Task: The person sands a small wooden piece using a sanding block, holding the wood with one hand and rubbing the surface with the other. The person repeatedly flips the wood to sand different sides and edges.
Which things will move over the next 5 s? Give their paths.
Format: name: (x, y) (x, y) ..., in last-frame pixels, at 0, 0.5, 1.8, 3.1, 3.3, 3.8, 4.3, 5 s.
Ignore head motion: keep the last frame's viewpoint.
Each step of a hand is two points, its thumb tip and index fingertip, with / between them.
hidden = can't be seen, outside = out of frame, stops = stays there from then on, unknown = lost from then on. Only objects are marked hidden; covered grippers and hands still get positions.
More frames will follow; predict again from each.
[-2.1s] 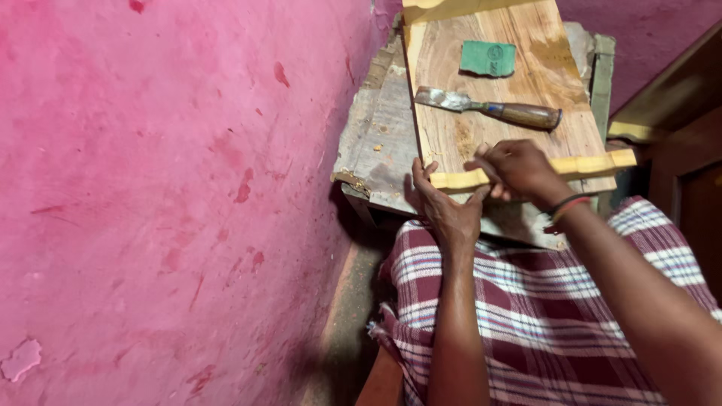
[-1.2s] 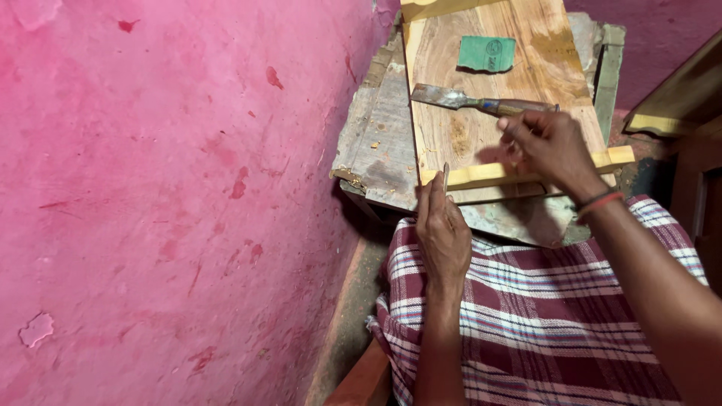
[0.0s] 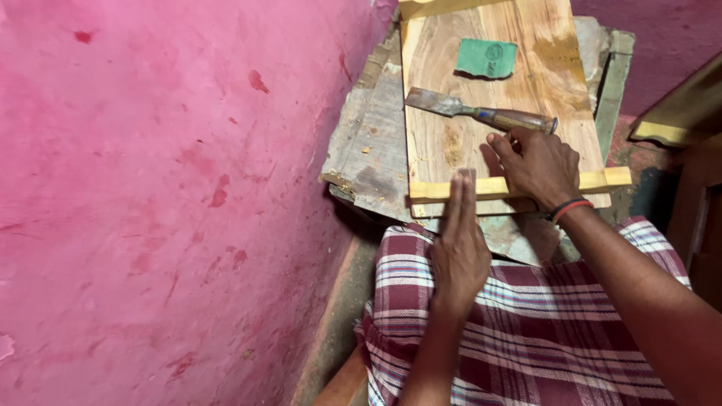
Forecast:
small brown sanding block: (467, 187) (476, 202) (463, 199) (464, 190) (462, 185) (467, 195) (459, 183) (465, 179)
left hand: (466, 232)/(463, 188) (475, 225)/(476, 177) (461, 229)/(457, 180) (462, 226)/(458, 182) (464, 225)/(462, 180) (465, 234)/(461, 182) (465, 231)/(461, 176) (466, 237)/(461, 183)

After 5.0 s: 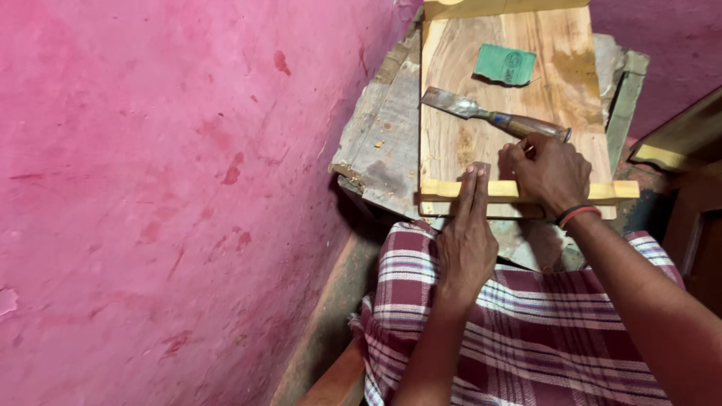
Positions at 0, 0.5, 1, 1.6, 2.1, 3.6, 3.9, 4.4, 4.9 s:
small brown sanding block: (481, 179) (480, 196) (477, 183) (478, 193) (482, 182) (481, 199) (483, 194) (475, 188) (477, 198)

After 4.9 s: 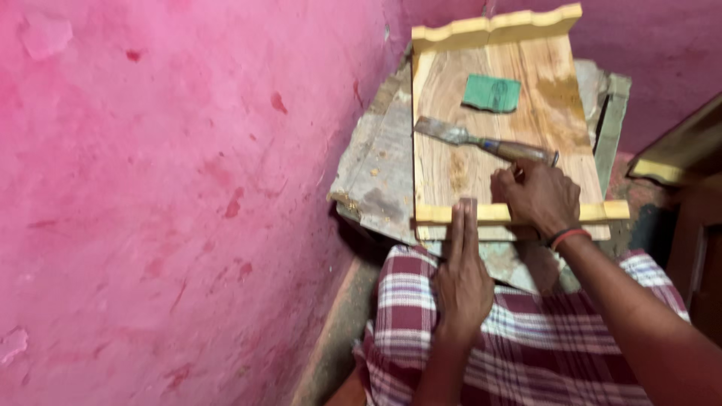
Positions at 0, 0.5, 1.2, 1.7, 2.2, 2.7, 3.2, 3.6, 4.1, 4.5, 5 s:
left hand: (465, 257)/(458, 207) (462, 262)/(463, 204) (461, 257)/(462, 195) (460, 256)/(460, 199) (461, 252)/(461, 194) (460, 266)/(457, 207) (457, 265)/(458, 204) (461, 255)/(461, 193) (466, 264)/(460, 202) (463, 262)/(461, 200) (457, 218)/(459, 211)

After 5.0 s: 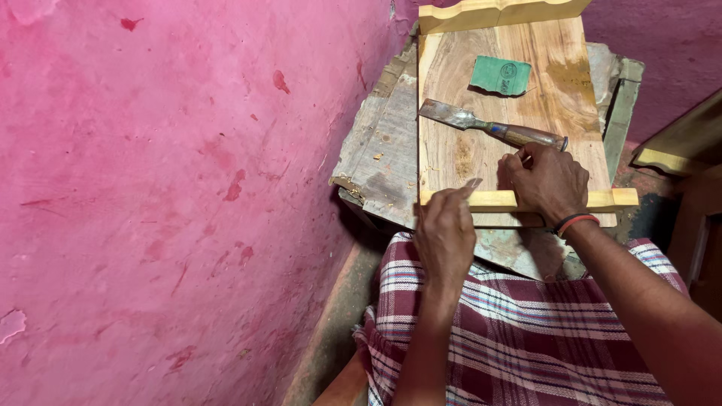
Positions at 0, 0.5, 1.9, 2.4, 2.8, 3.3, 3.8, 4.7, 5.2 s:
small brown sanding block: (468, 189) (454, 210) (471, 191) (473, 209) (466, 200) (476, 210) (467, 197) (460, 205) (467, 196)
left hand: (464, 204)/(466, 196) (457, 212)/(454, 210) (471, 240)/(472, 189) (472, 242)/(473, 187) (471, 236)/(470, 185) (469, 248)/(470, 185) (472, 247)/(469, 195) (463, 237)/(458, 187) (465, 252)/(458, 195)

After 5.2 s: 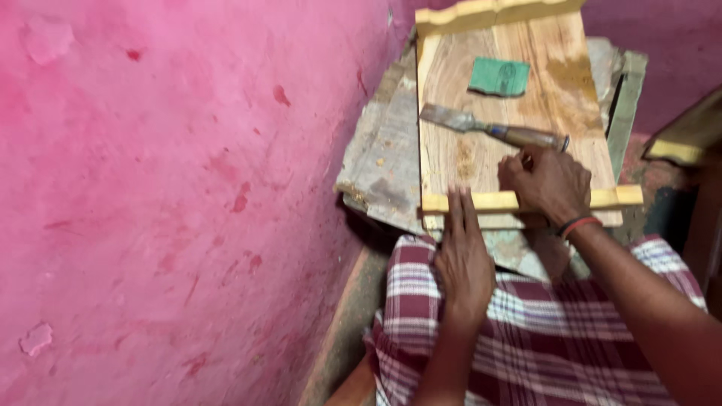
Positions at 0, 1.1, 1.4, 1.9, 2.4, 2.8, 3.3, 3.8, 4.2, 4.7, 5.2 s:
small brown sanding block: (463, 202) (471, 216) (472, 219) (467, 207) (473, 218) (472, 223) (471, 207) (471, 214) (469, 215) (466, 197) (468, 214)
left hand: (463, 257)/(453, 201) (474, 260)/(468, 197) (478, 264)/(469, 201) (476, 257)/(467, 198) (480, 263)/(470, 206) (477, 260)/(469, 201) (479, 258)/(465, 198) (477, 257)/(468, 198) (471, 254)/(467, 194) (476, 246)/(466, 187) (474, 256)/(462, 190)
right hand: (505, 164)/(519, 169) (504, 165)/(518, 169) (504, 167)/(518, 172) (507, 174)/(518, 179) (506, 174)/(519, 178) (505, 174)/(520, 180) (508, 180)/(519, 183) (506, 174)/(520, 178) (505, 169)/(518, 171) (508, 167)/(518, 169) (504, 161)/(518, 164)

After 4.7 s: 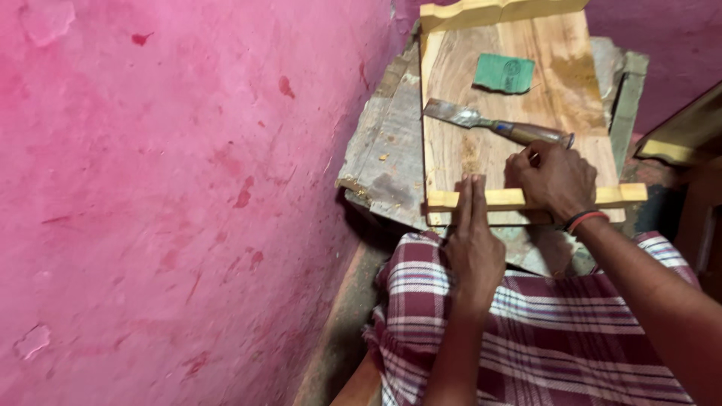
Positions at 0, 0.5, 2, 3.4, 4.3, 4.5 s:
small brown sanding block: (475, 189) (476, 207) (475, 195) (476, 193) (478, 206) (479, 189)

